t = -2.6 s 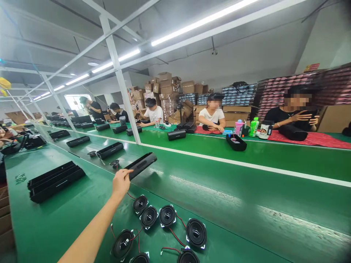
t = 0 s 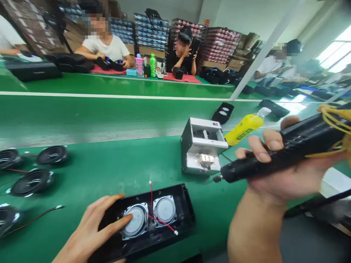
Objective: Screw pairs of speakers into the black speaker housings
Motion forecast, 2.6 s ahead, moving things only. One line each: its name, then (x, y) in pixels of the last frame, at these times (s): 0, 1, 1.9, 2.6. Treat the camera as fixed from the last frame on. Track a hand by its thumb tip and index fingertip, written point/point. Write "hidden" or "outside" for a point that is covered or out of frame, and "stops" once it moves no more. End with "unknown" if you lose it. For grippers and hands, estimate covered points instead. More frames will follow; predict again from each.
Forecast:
black electric screwdriver with yellow rubber bands: (293, 146) (283, 120) (150, 234) (90, 252)
black housing with two speakers: (148, 221) (165, 219) (163, 219) (155, 220)
left hand: (119, 239)/(133, 217) (138, 234)/(149, 213) (147, 248)/(153, 215) (149, 249)/(154, 219)
right hand: outside/(295, 119) (296, 131)/(245, 118) (176, 203)/(166, 206) (110, 241)/(131, 185)

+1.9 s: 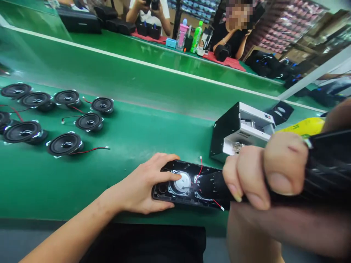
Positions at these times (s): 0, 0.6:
black housing with two speakers: (189, 186) (182, 185)

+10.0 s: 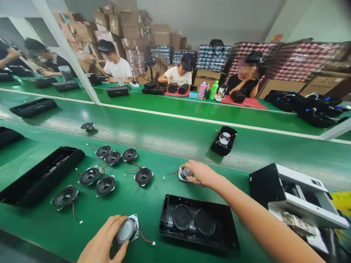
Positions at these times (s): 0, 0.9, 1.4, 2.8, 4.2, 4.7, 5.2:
black electric screwdriver with yellow rubber bands: (331, 245) (331, 245) (331, 245) (331, 245) outside outside outside
black speaker housing: (199, 223) (199, 223) (199, 223) (199, 223) (193, 219) (204, 235) (218, 254)
round speaker with red wire: hidden (183, 216) (185, 216) (185, 219) hidden (224, 245) (224, 245)
round speaker with red wire: (186, 173) (210, 225) (205, 222) (205, 223) outside stops
right hand: (186, 178)/(182, 168) (223, 236)/(212, 215) (213, 229)/(204, 213) (210, 226)/(204, 214) outside unknown

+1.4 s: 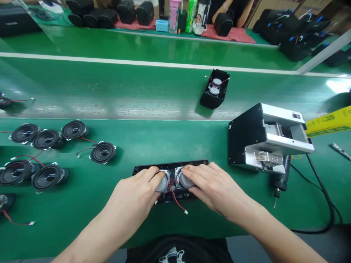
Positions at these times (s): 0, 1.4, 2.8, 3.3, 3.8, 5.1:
black electric screwdriver with yellow rubber bands: (281, 174) (281, 174) outside outside hidden hidden
black speaker housing: (172, 181) (172, 181) (170, 181) (182, 191) (195, 201) (199, 201)
round speaker with red wire: (162, 181) (163, 182) hidden (201, 195) stops
round speaker with red wire: (185, 178) (184, 179) (223, 203) stops
left hand: (153, 185)/(164, 176) (154, 189)/(163, 175) (178, 185)/(185, 170) unknown
right hand: (190, 185)/(182, 173) (187, 185)/(182, 174) (343, 165)/(331, 160) outside unknown

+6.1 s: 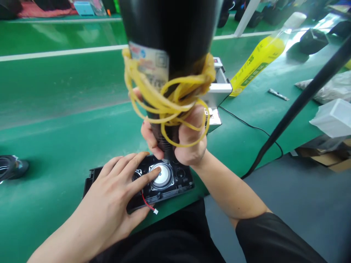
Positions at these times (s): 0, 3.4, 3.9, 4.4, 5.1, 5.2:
black speaker housing: (141, 182) hidden (159, 176) (157, 176) (161, 176) (162, 176)

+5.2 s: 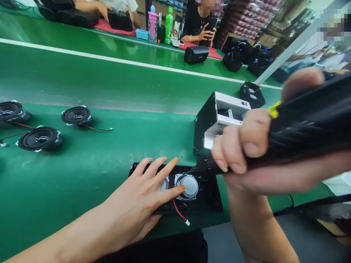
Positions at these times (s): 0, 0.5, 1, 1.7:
black electric screwdriver with yellow rubber bands: (293, 130) (233, 127) (224, 125) (239, 130)

